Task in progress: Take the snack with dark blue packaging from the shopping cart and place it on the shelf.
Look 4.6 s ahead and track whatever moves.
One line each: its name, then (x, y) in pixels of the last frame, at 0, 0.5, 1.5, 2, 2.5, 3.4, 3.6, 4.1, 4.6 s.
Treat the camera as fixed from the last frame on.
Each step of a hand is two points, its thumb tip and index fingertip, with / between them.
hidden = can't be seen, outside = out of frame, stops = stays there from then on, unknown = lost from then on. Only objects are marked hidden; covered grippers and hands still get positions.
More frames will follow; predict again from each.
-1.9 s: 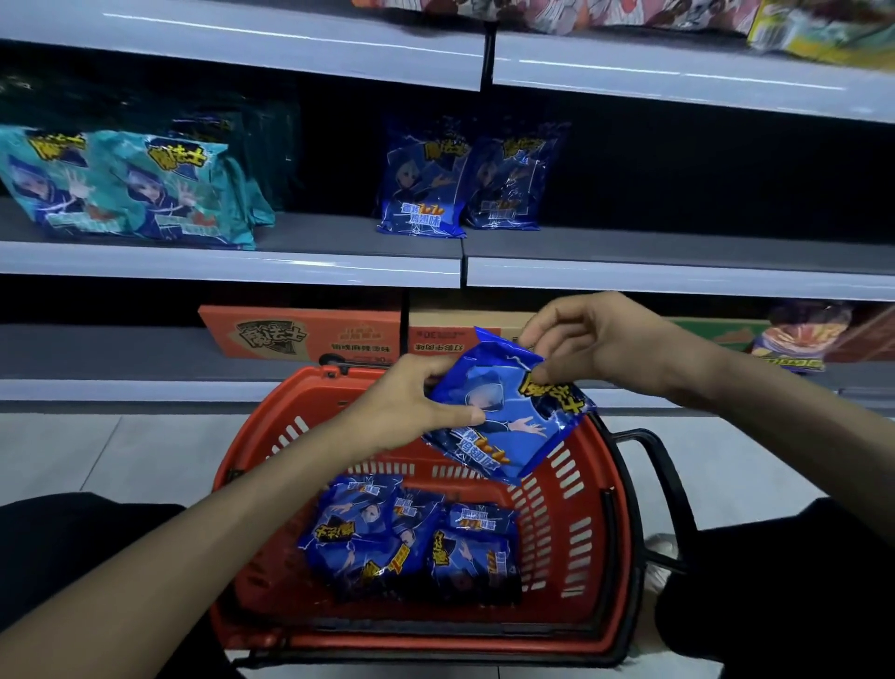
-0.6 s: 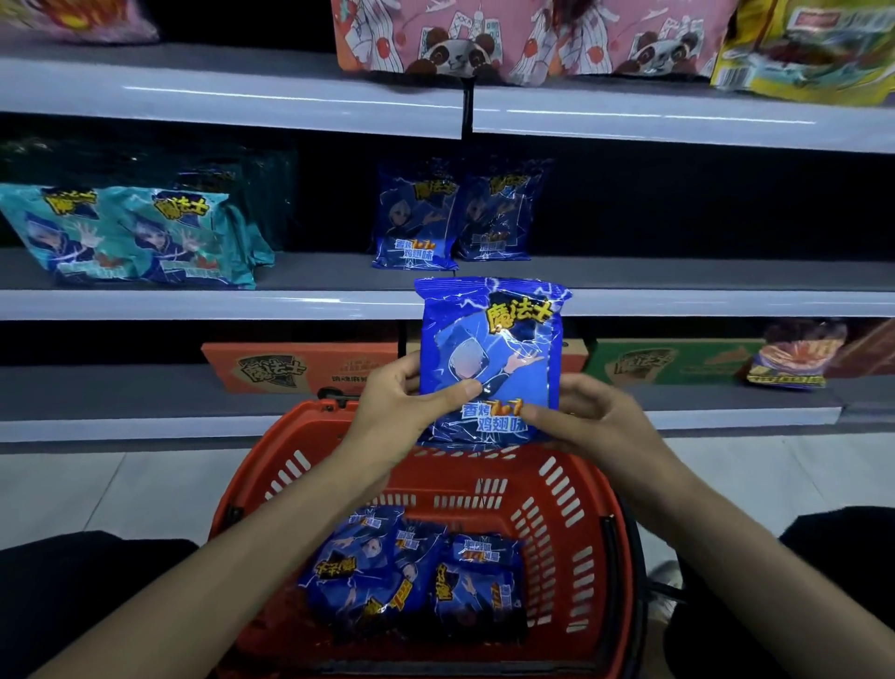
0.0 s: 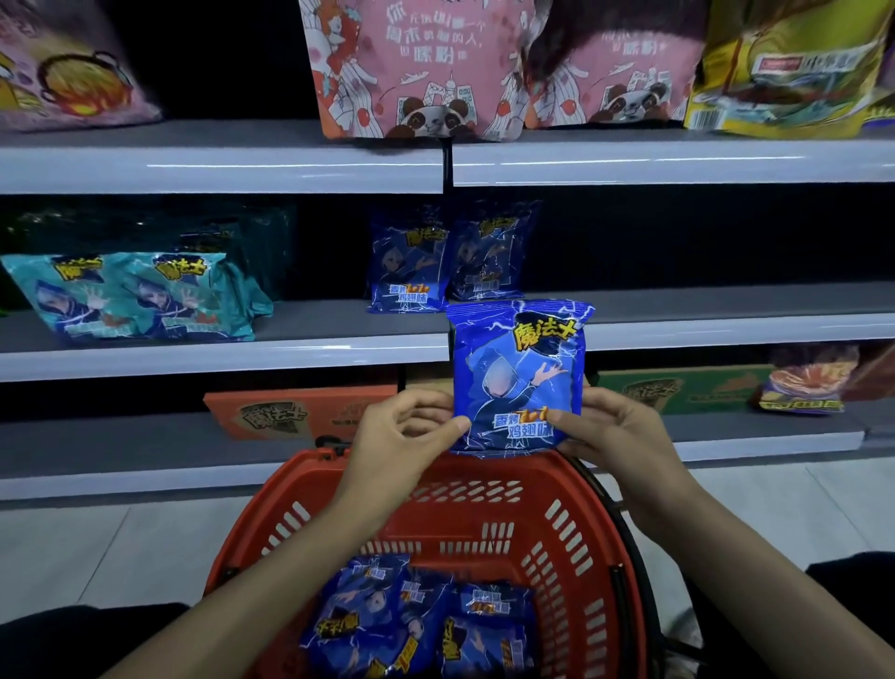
dark blue snack bag: (517, 377) (516, 322) (489, 268) (488, 263) stops
left hand: (467, 422)/(455, 402) (475, 352)/(470, 355) (460, 291)/(460, 299) (455, 300)/(444, 289) (397, 345)/(402, 339) (417, 405)/(416, 384) (406, 422)/(407, 404) (353, 417)/(358, 413) (344, 406)/(352, 405)
right hand: (551, 414)/(553, 406) (549, 353)/(568, 344) (506, 310)/(502, 290) (503, 325)/(499, 291) (462, 316)/(466, 285) (461, 442)/(479, 399) (443, 525)/(451, 497) (374, 633)/(379, 612) (379, 617)/(361, 592)

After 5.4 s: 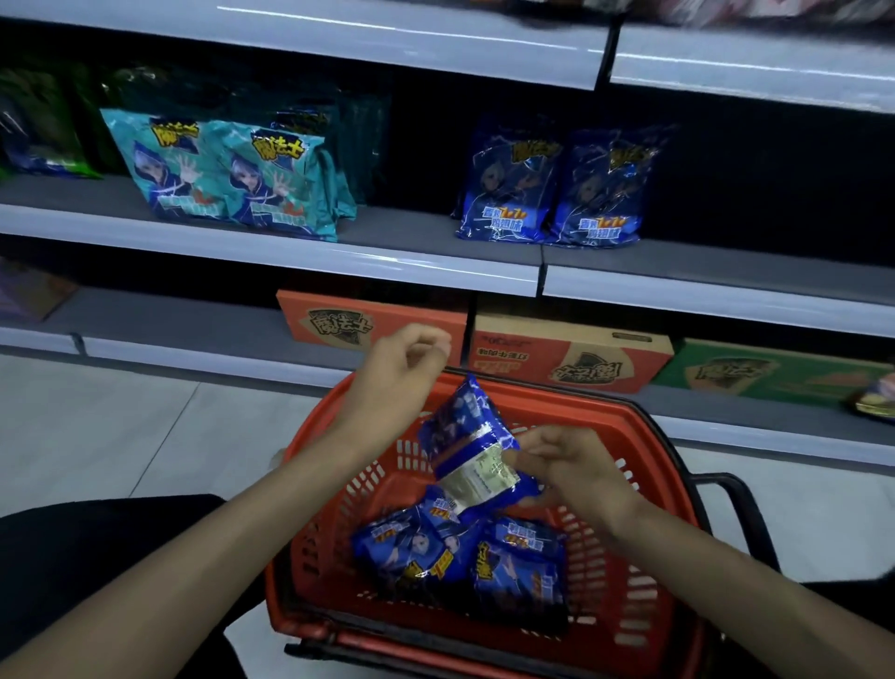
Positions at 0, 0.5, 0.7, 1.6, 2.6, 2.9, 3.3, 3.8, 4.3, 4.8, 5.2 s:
dark blue snack bag: (473, 448) (527, 412) (532, 410) (528, 386) (555, 384) (559, 385) (558, 383) (570, 372) (566, 368) (561, 350) (542, 301)
left hand: (443, 345)/(454, 341) (548, 477)/(514, 372) (530, 475)/(524, 381) (520, 404)/(521, 378) (535, 395)/(535, 367) (514, 374)/(516, 367) (506, 373)/(520, 367) (527, 389)/(522, 372) (516, 384)/(515, 368) (517, 357)/(508, 345) (503, 304)/(498, 301)
right hand: (503, 456)/(508, 463) (581, 424)/(565, 426) (586, 416)/(576, 423) (623, 391)/(617, 396) (615, 403)/(614, 387) (617, 404)/(616, 387) (613, 404)/(612, 387) (621, 394)/(623, 379) (616, 391)/(618, 377) (603, 369)/(615, 352) (584, 318)/(600, 300)

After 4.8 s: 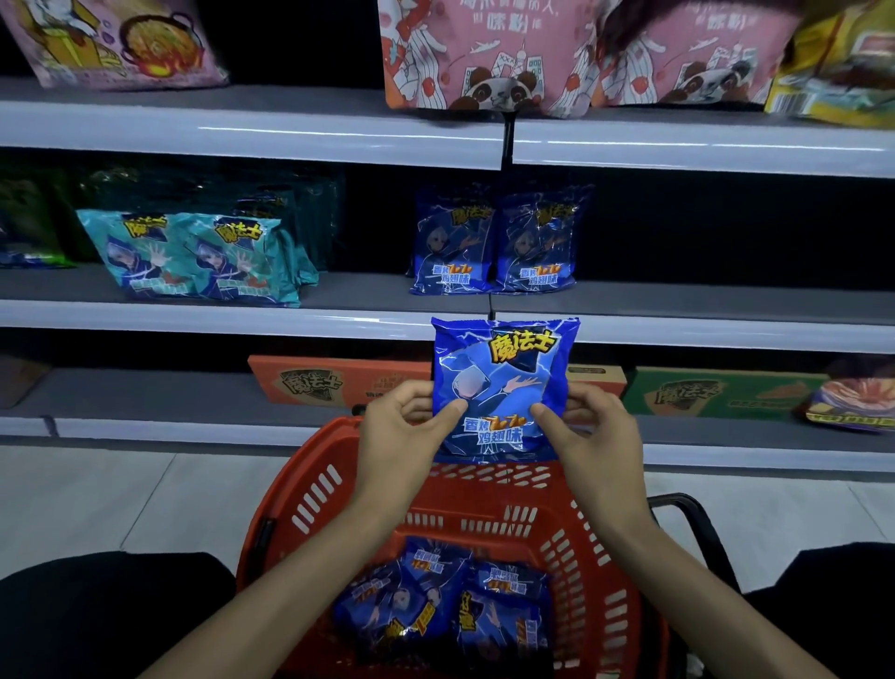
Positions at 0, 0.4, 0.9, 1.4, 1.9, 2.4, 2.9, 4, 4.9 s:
dark blue snack bag: (501, 391) (481, 347) (461, 275) (457, 258) stops
dark blue snack bag: (501, 626) (501, 626) (501, 626) (501, 626) (501, 626) (501, 626) (501, 626) (492, 623) (519, 468)
left hand: (458, 401)/(451, 391) (446, 354)/(440, 352) (426, 287)/(425, 282) (421, 272)/(424, 264) (391, 282)/(393, 269) (400, 376)/(413, 364) (427, 416)/(437, 407) (436, 421)/(447, 413) (479, 403)/(469, 424)
right hand: (538, 405)/(547, 389) (519, 360)/(531, 343) (498, 302)/(506, 269) (475, 295)/(480, 270) (449, 329)/(449, 296) (457, 340)/(450, 307) (489, 559)/(492, 548) (523, 635)/(530, 621) (556, 505)/(549, 469)

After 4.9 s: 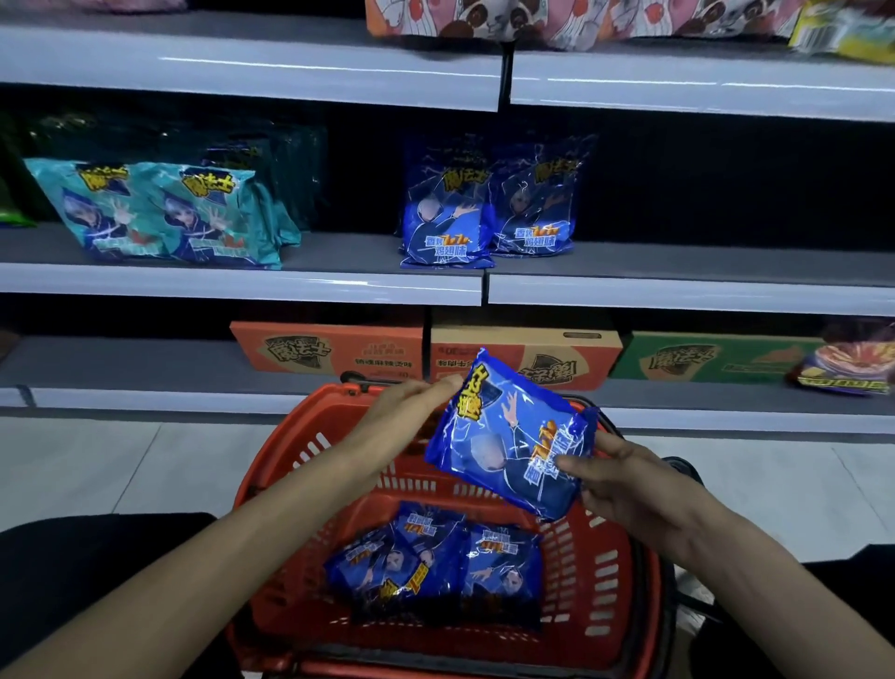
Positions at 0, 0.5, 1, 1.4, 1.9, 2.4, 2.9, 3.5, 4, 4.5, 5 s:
dark blue snack bag: (513, 434) (514, 413) (508, 404) (507, 418) (552, 385) (556, 356) (549, 289) (539, 215) (534, 217) stops
left hand: (472, 368)/(462, 391) (476, 402)/(472, 392) (469, 387)/(460, 371) (495, 376)/(492, 361) (521, 371)/(516, 343) (520, 373)/(522, 357) (517, 308)/(522, 297) (514, 231)/(513, 235) (500, 248)/(489, 234) (454, 274)/(444, 240) (448, 287)/(443, 266)
right hand: (551, 472)/(545, 435) (553, 459)/(541, 422) (553, 453)/(565, 420) (541, 432)/(555, 392) (577, 400)/(582, 382) (581, 366)/(596, 345) (590, 352)/(587, 311) (535, 296)/(537, 259) (523, 286)/(527, 260) (514, 277)/(520, 247) (505, 317)/(504, 281)

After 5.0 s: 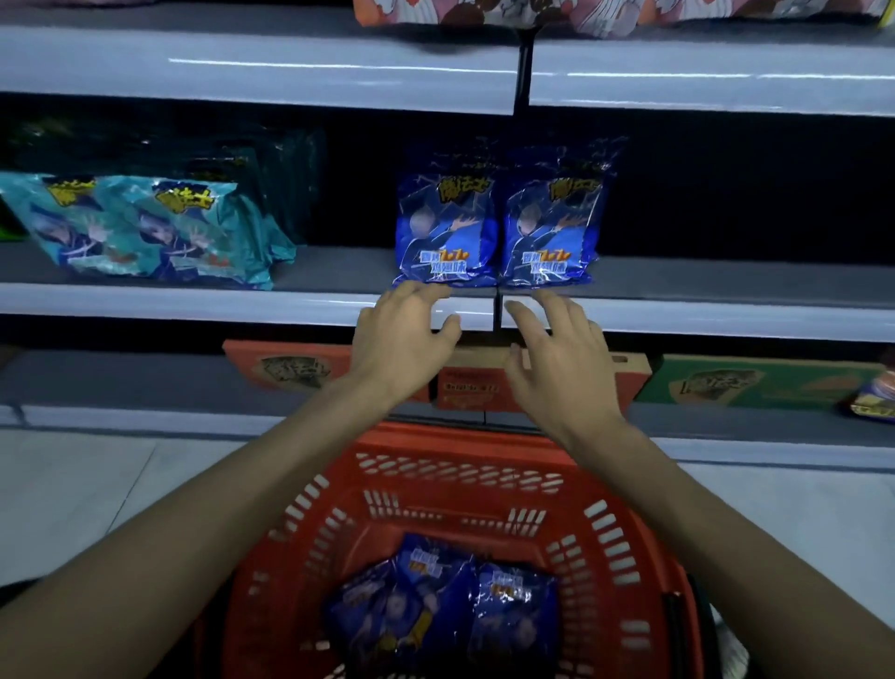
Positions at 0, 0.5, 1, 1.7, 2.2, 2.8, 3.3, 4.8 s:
dark blue snack bag with yellow corner label: (385, 616) (385, 616) (372, 619) (430, 578) (501, 519) (535, 458) (530, 440) (657, 419)
left hand: (454, 316)/(449, 289) (386, 385)/(399, 372) (349, 387)/(367, 376) (368, 401)/(387, 393) (460, 445)/(436, 410) (493, 462)/(487, 419) (495, 468)/(483, 426) (603, 436)/(613, 416)
right hand: (519, 350)/(519, 307) (428, 552)/(446, 564) (401, 626)/(442, 606) (467, 569)/(471, 546) (560, 507)/(558, 482) (615, 437)/(593, 418) (610, 433)/(605, 424) (700, 448)/(708, 413)

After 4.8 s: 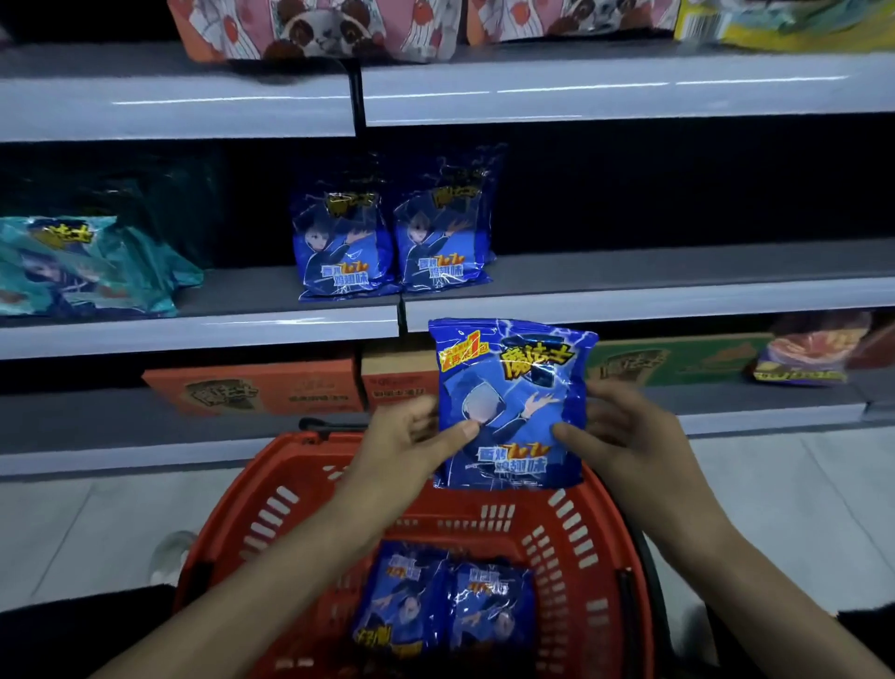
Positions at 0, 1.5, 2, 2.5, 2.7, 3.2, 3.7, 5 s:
dark blue snack bag with yellow corner label: (509, 405) (356, 286) (339, 245) (333, 241) (333, 241) (333, 250) stops
dark blue snack bag: (401, 599) (401, 599) (401, 599) (401, 599) (401, 599) (401, 599) (401, 599) (470, 573)
left hand: (471, 425)/(479, 406) (328, 310)/(323, 297) (313, 268)/(308, 259) (311, 256)/(306, 254) (305, 263)/(291, 257) (304, 310)/(297, 299) (388, 394)/(389, 381) (418, 436)/(424, 428)
right hand: (558, 427)/(562, 394) (399, 415)/(371, 359) (360, 348)/(350, 298) (363, 328)/(351, 281) (364, 332)/(352, 282) (369, 356)/(358, 309) (468, 469)/(460, 456) (480, 564)/(487, 560)

